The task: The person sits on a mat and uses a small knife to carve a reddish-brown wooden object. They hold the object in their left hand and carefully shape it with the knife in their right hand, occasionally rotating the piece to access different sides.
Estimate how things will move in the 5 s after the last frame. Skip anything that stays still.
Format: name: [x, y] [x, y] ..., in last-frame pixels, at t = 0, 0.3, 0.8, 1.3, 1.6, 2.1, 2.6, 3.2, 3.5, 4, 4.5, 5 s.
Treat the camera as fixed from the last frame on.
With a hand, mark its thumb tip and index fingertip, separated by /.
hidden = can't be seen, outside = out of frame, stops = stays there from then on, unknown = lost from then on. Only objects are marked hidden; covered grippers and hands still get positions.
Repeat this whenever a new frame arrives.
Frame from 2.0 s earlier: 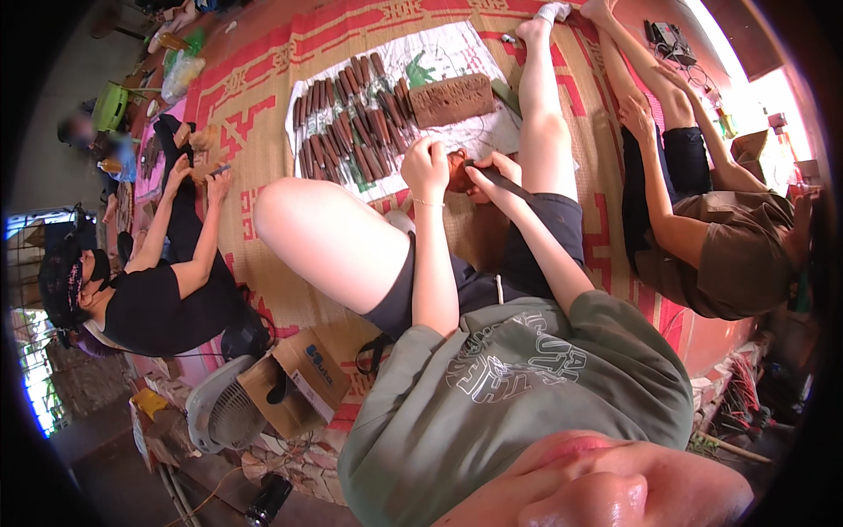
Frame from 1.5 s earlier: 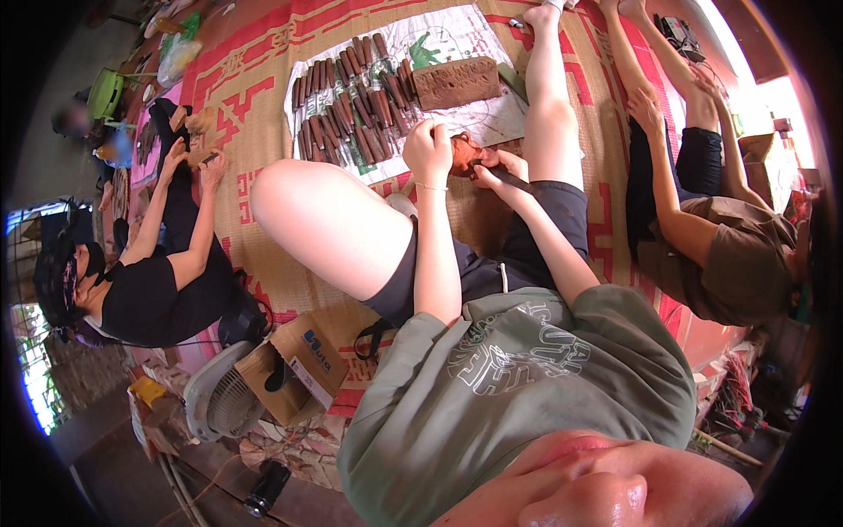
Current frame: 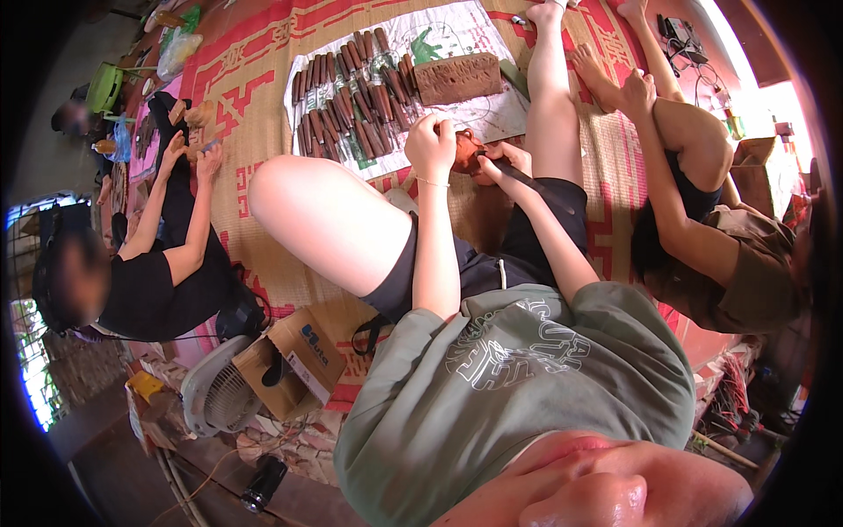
long dark carving knife: [532, 184] [522, 185] [528, 179] [527, 157] [532, 158] stops
left hand: [443, 119]/[441, 129] [449, 121]/[445, 130] [450, 120]/[446, 129] [450, 121]/[444, 129] [452, 121]/[447, 130] [462, 120]/[457, 127] [455, 120]/[452, 124] [453, 121]/[450, 127] [448, 119]/[443, 127] stops

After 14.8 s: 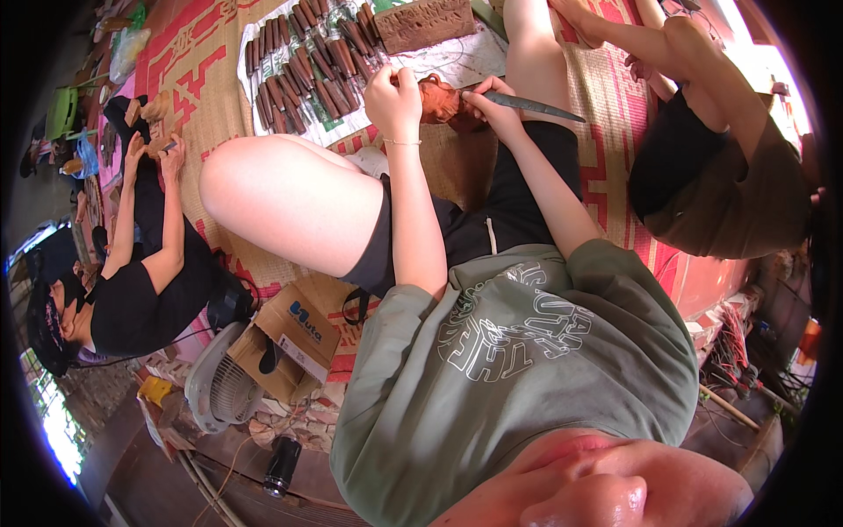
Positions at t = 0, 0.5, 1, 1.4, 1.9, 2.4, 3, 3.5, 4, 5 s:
reddish-brown wooden carving: [444, 104] [444, 104] [442, 105] [439, 104] [440, 103] [444, 103] [442, 99] [441, 91] [439, 89] [428, 84]
long dark carving knife: [531, 105] [530, 107] [528, 109] [525, 108] [522, 114] [523, 116] [520, 116] [529, 111] [519, 118] [506, 94]
left hand: [401, 69]/[400, 81] [402, 71]/[400, 84] [400, 70]/[399, 82] [397, 73]/[399, 85] [399, 73]/[400, 84] [412, 69]/[409, 76] [416, 69]/[415, 73] [408, 63]/[419, 76] [420, 70]/[414, 86] [412, 69]/[407, 82]
right hand: [465, 93]/[478, 95] [464, 95]/[478, 96] [462, 97]/[475, 99] [462, 99]/[474, 101] [464, 100]/[475, 99] [469, 95]/[475, 92] [466, 98]/[471, 97] [474, 92]/[479, 87] [458, 101]/[467, 97] [435, 87]/[443, 86]

